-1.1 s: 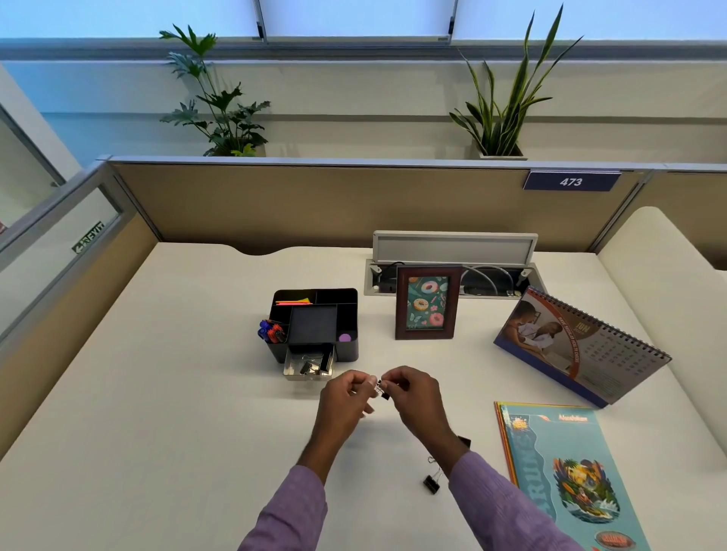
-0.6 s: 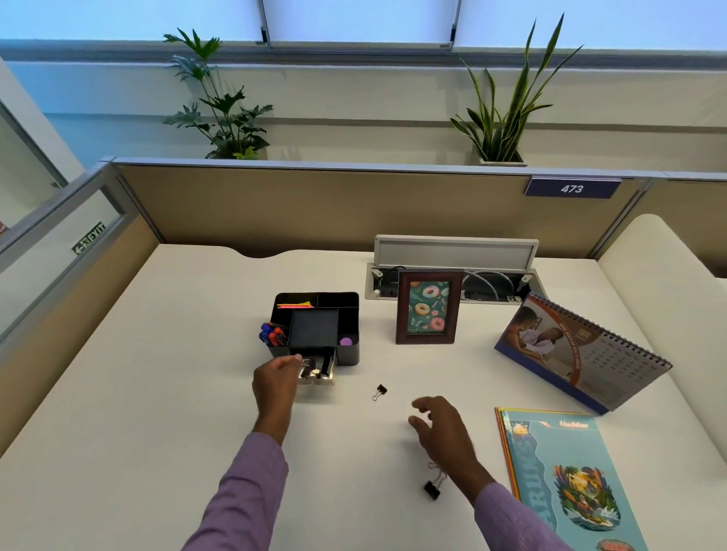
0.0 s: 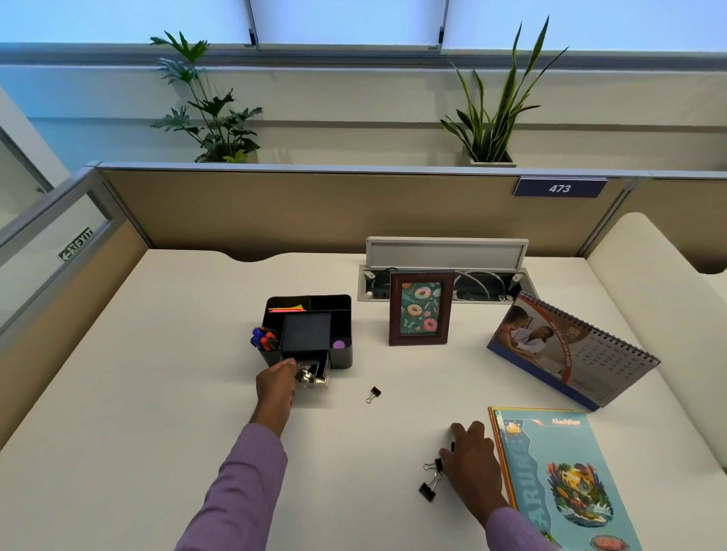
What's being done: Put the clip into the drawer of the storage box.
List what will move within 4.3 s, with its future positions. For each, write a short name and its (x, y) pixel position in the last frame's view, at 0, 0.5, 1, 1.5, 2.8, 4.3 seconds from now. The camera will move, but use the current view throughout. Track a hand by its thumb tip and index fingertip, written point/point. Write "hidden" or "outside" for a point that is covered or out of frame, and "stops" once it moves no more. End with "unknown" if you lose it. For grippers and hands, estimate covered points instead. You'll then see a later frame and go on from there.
black binder clip: (452, 446) (441, 433) (398, 384) (304, 376) hidden hidden
black binder clip: (427, 491) (427, 491) (427, 491) (427, 491) (429, 475) (305, 372)
left hand: (292, 368)/(296, 364) (323, 379)/(327, 379) (383, 393)/(383, 400) (293, 378)/(297, 380) (288, 382)/(294, 374) (295, 369)/(295, 374)
right hand: (444, 451)/(455, 433) (441, 439)/(442, 435) (391, 382)/(399, 379) (413, 436)/(422, 428) (431, 474)/(427, 467) (411, 423)/(410, 415)

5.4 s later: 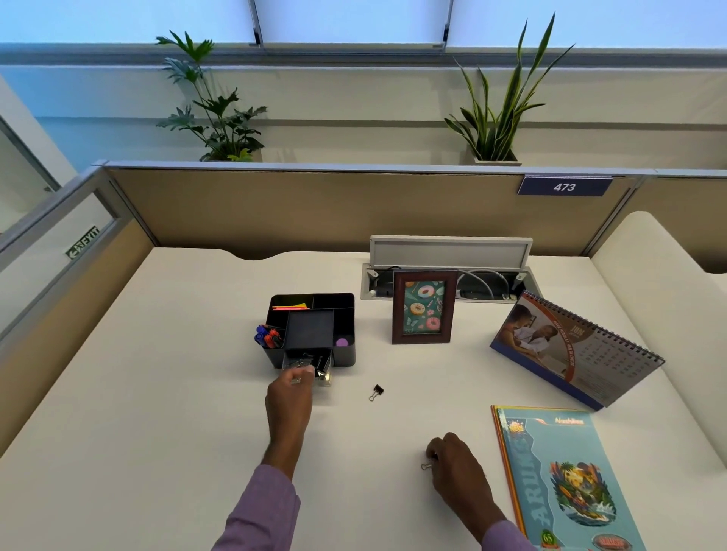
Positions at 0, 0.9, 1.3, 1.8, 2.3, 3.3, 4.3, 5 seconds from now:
black binder clip: (429, 462) (409, 447) (378, 434) (317, 377) (307, 373) hidden hidden hidden
small black binder clip: (377, 391) (377, 391) (377, 391) (377, 391) (377, 401) (377, 423) (309, 379) hidden
left hand: (310, 366)/(311, 372) (364, 411)/(361, 421) (363, 432)/(365, 437) (305, 389)/(307, 388) (297, 375)/(300, 376) (331, 400)/(333, 411) (294, 372)/(298, 373) (307, 397)/(317, 394)
right hand: (438, 467)/(432, 466) (417, 448)/(414, 445) (385, 434)/(381, 430) (385, 424)/(380, 400) (390, 417)/(371, 384) (387, 432)/(377, 416) (346, 396)/(340, 345) (356, 391)/(341, 342)

